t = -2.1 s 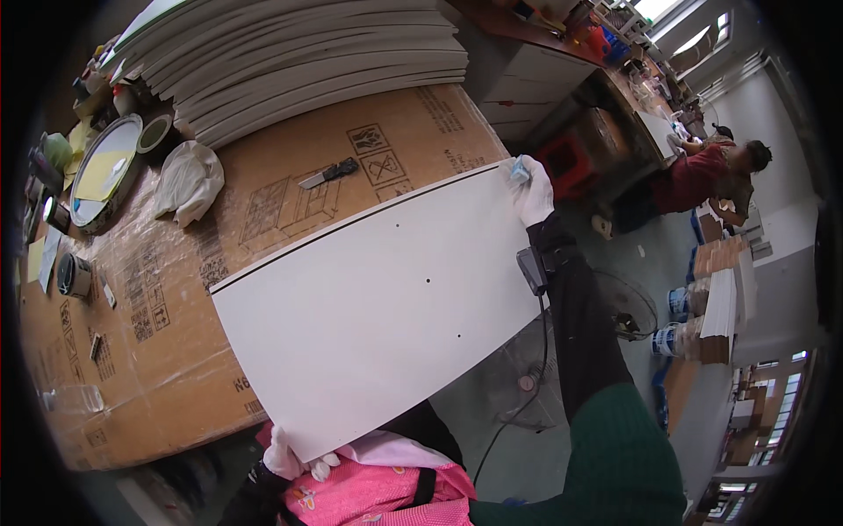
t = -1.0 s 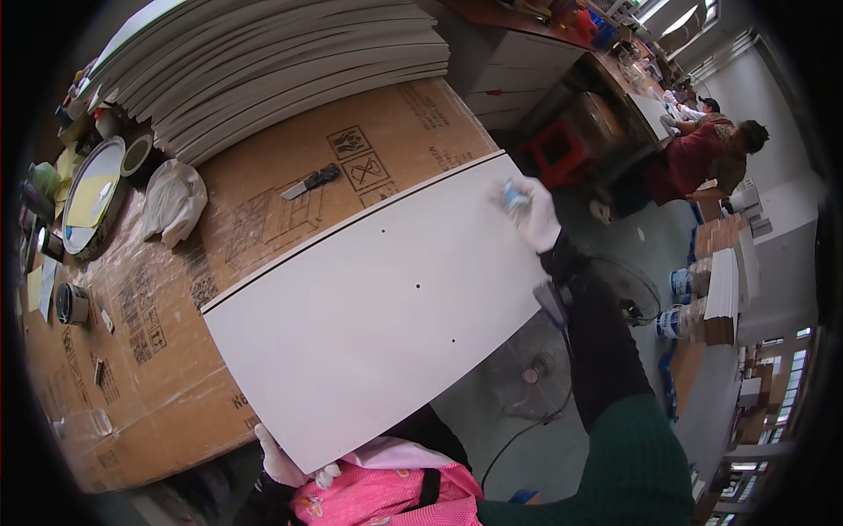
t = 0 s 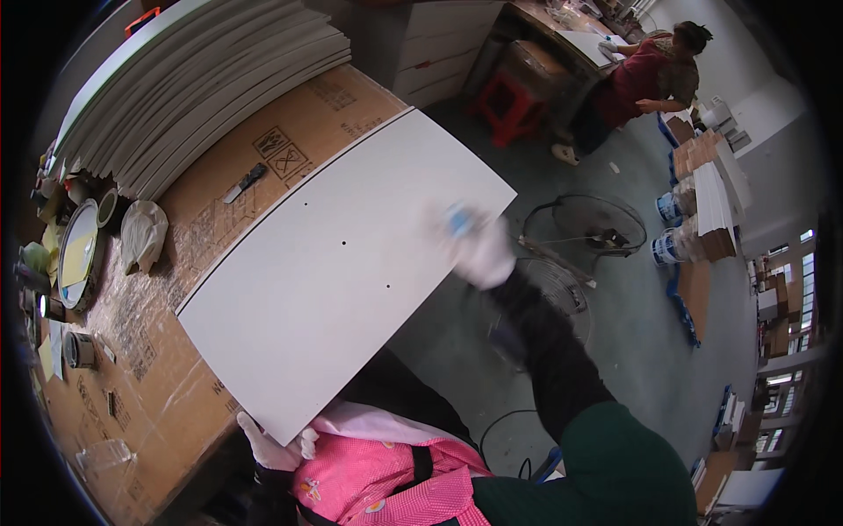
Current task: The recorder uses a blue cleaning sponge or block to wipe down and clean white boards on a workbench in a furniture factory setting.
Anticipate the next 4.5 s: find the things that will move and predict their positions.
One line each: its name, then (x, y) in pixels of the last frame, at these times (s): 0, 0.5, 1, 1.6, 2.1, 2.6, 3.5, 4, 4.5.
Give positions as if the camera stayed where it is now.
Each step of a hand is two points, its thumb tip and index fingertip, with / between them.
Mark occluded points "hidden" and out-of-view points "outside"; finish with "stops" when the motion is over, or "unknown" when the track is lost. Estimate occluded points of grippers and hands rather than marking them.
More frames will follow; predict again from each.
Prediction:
white board with groove and drilled holes: (329, 270) (333, 270) (323, 285) (307, 287) (303, 290) (295, 292) (286, 312) stops
small blue cleaning block: (458, 220) (412, 247) (471, 208) (345, 298) (309, 431) (299, 447) (295, 445) (304, 445) (296, 445)
left hand: (231, 416)/(291, 398) (231, 417)/(298, 398) (232, 435)/(294, 399) (225, 425)/(295, 394) (255, 374)/(284, 368) (280, 363)/(303, 350) (287, 372)/(321, 379) (290, 374)/(322, 378) (293, 373)/(322, 371)
right hand: (466, 214)/(447, 216) (424, 236)/(402, 233) (457, 208)/(441, 207) (346, 290)/(323, 299) (306, 430)/(297, 419) (311, 447)/(292, 448) (304, 451)/(290, 448) (305, 451)/(305, 451) (307, 448)/(288, 447)

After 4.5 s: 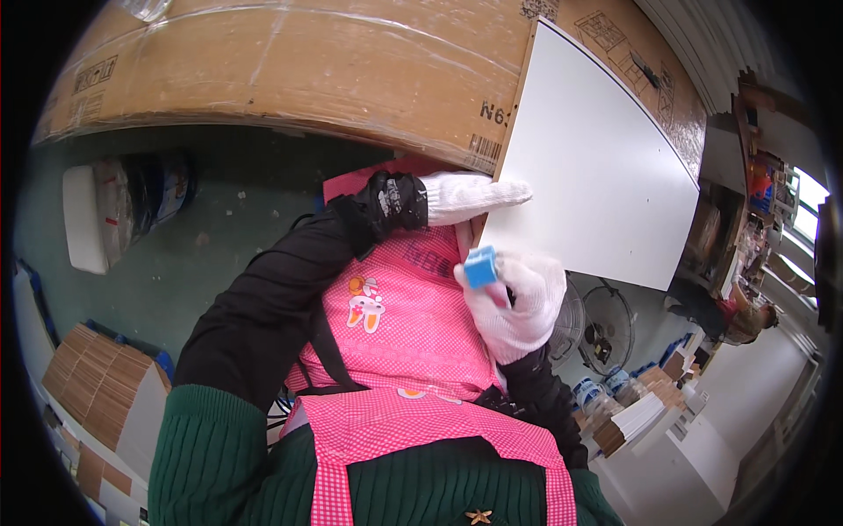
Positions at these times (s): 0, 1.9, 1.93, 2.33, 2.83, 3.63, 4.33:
white board with groove and drilled holes: (599, 174) (583, 168) (580, 162) (555, 166) (531, 155) (572, 193) (554, 59)
small blue cleaning block: (481, 267) (484, 260) (492, 260) (613, 280) (660, 305) (632, 306) (701, 247)
left hand: (520, 195)/(510, 214) (428, 145)/(480, 214) (419, 144)/(471, 211) (413, 136)/(449, 191) (421, 142)/(437, 152) (495, 314)/(496, 279) (690, 34)/(657, 29)
right hand: (469, 276)/(491, 268) (495, 277)/(507, 255) (500, 277)/(513, 256) (606, 285)/(623, 277) (663, 306)/(659, 301) (641, 316)/(640, 295) (711, 261)/(711, 230)

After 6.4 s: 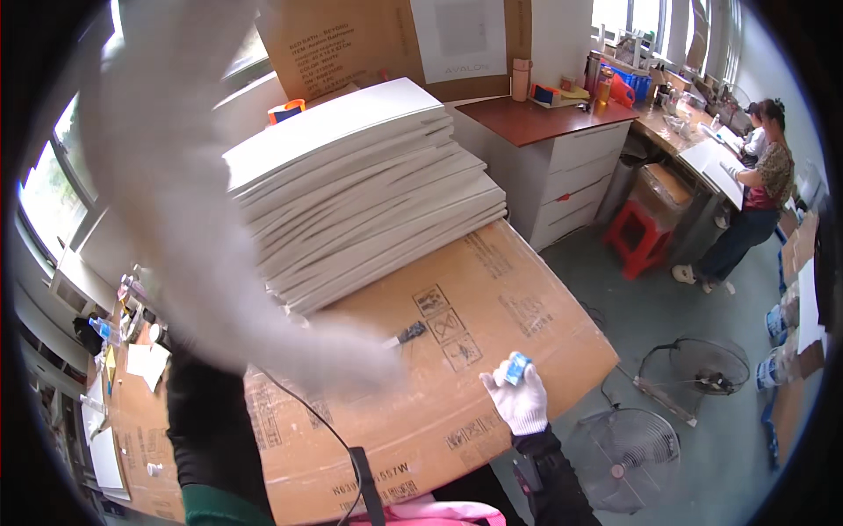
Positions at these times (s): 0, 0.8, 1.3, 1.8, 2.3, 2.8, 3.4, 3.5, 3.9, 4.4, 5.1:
small blue cleaning block: (516, 368) (495, 375) (337, 389) (217, 381) (215, 335) (211, 335) (211, 335) (211, 335) hidden hidden hidden
clear plastic bottle: (161, 471) (161, 471) (161, 471) (187, 458) (195, 461) (191, 446) hidden hidden hidden hidden hidden
right hand: (528, 366)/(510, 359) (525, 349)/(508, 350) (452, 442)/(446, 440) (242, 370)/(242, 365) (227, 336)/(237, 319) (296, 410)/(309, 430) outside outside (560, 515)/(547, 514) outside outside

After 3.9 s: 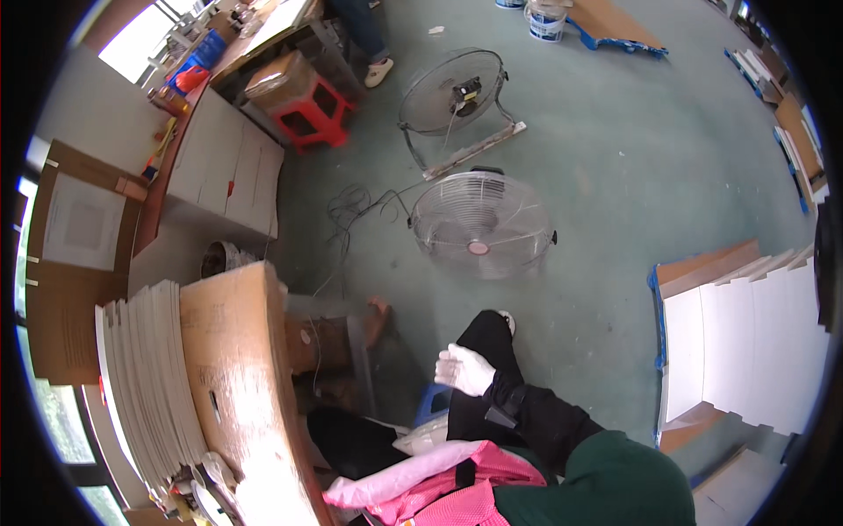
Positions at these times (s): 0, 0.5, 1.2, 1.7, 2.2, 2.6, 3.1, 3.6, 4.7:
left hand: (383, 454)/(365, 455) (452, 295)/(424, 289) (600, 223)/(585, 201) (711, 312)/(704, 284) (737, 355)/(736, 332) (725, 402)/(727, 383) (700, 480)/(697, 469) (746, 442)/(745, 437) unknown
right hand: (454, 345)/(446, 356) (517, 337)/(508, 351) (563, 422)/(551, 429) (630, 435)/(627, 434) (611, 473)/(606, 478) (635, 492)/(620, 490) outside unknown

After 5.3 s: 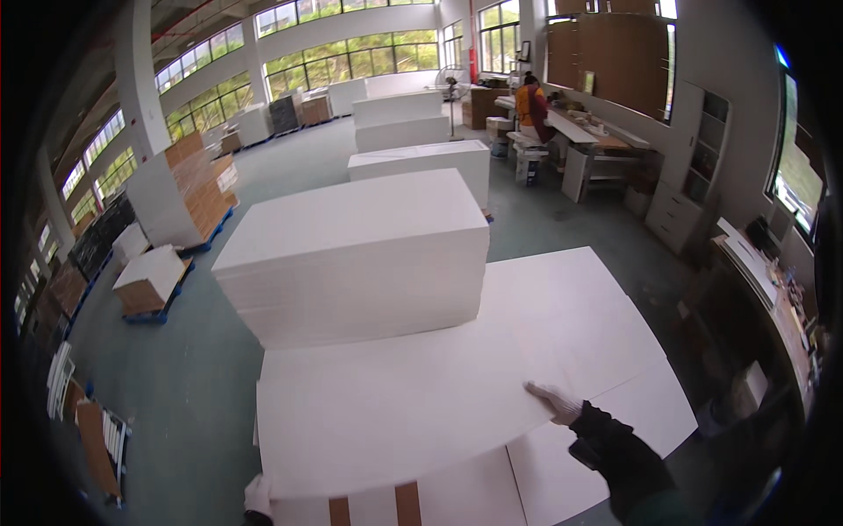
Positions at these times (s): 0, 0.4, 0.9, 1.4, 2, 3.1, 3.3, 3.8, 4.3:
small stack of plain white boards: (402, 414) (407, 416) (575, 487) (703, 483) (773, 448) hidden hidden hidden hidden
left hand: (258, 466)/(268, 468) (284, 423)/(295, 426) (501, 385)/(495, 383) (712, 388)/(699, 389) (790, 357)/(784, 367) unknown
right hand: (531, 396)/(520, 388) (513, 371)/(498, 385) (645, 478)/(626, 479) unknown

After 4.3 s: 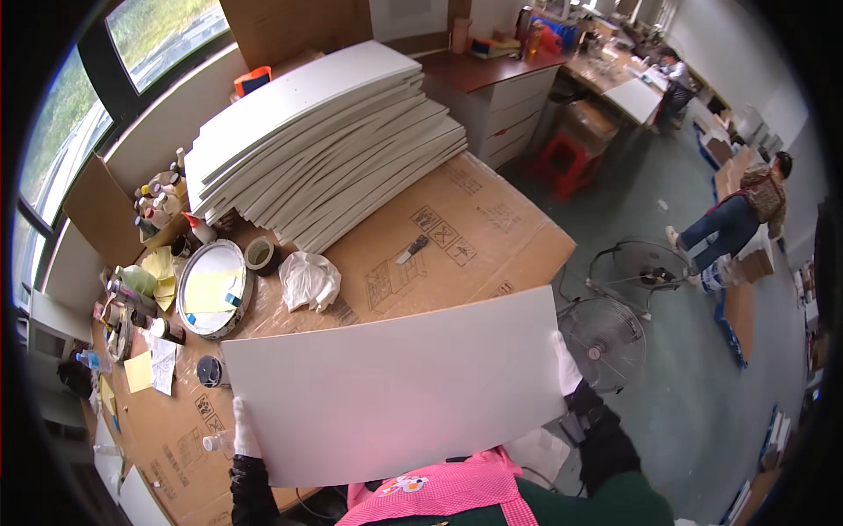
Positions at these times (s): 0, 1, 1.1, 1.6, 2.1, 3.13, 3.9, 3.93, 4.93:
small stack of plain white boards: (402, 392) (443, 328) (441, 334) (419, 347) (428, 306) (446, 301) stops
black-handled knife: (412, 249) (412, 249) (412, 249) (454, 252) (518, 257) hidden hidden hidden hidden
blue stool with white cushion: (540, 456) (540, 456) (540, 456) (540, 456) (540, 456) (509, 454) (499, 457) (498, 454) hidden
left hand: (233, 401)/(257, 390) (325, 406)/(345, 411) (327, 404)/(346, 407) (329, 404)/(348, 403) (335, 396)/(329, 408) unknown
right hand: (561, 334)/(536, 331) (471, 188)/(478, 188) (435, 209)/(435, 208) (414, 248)/(410, 247) (512, 264)/(507, 276) (562, 472)/(560, 471) (562, 453)/(555, 458) (561, 452)/(554, 457) (594, 290)/(581, 299)

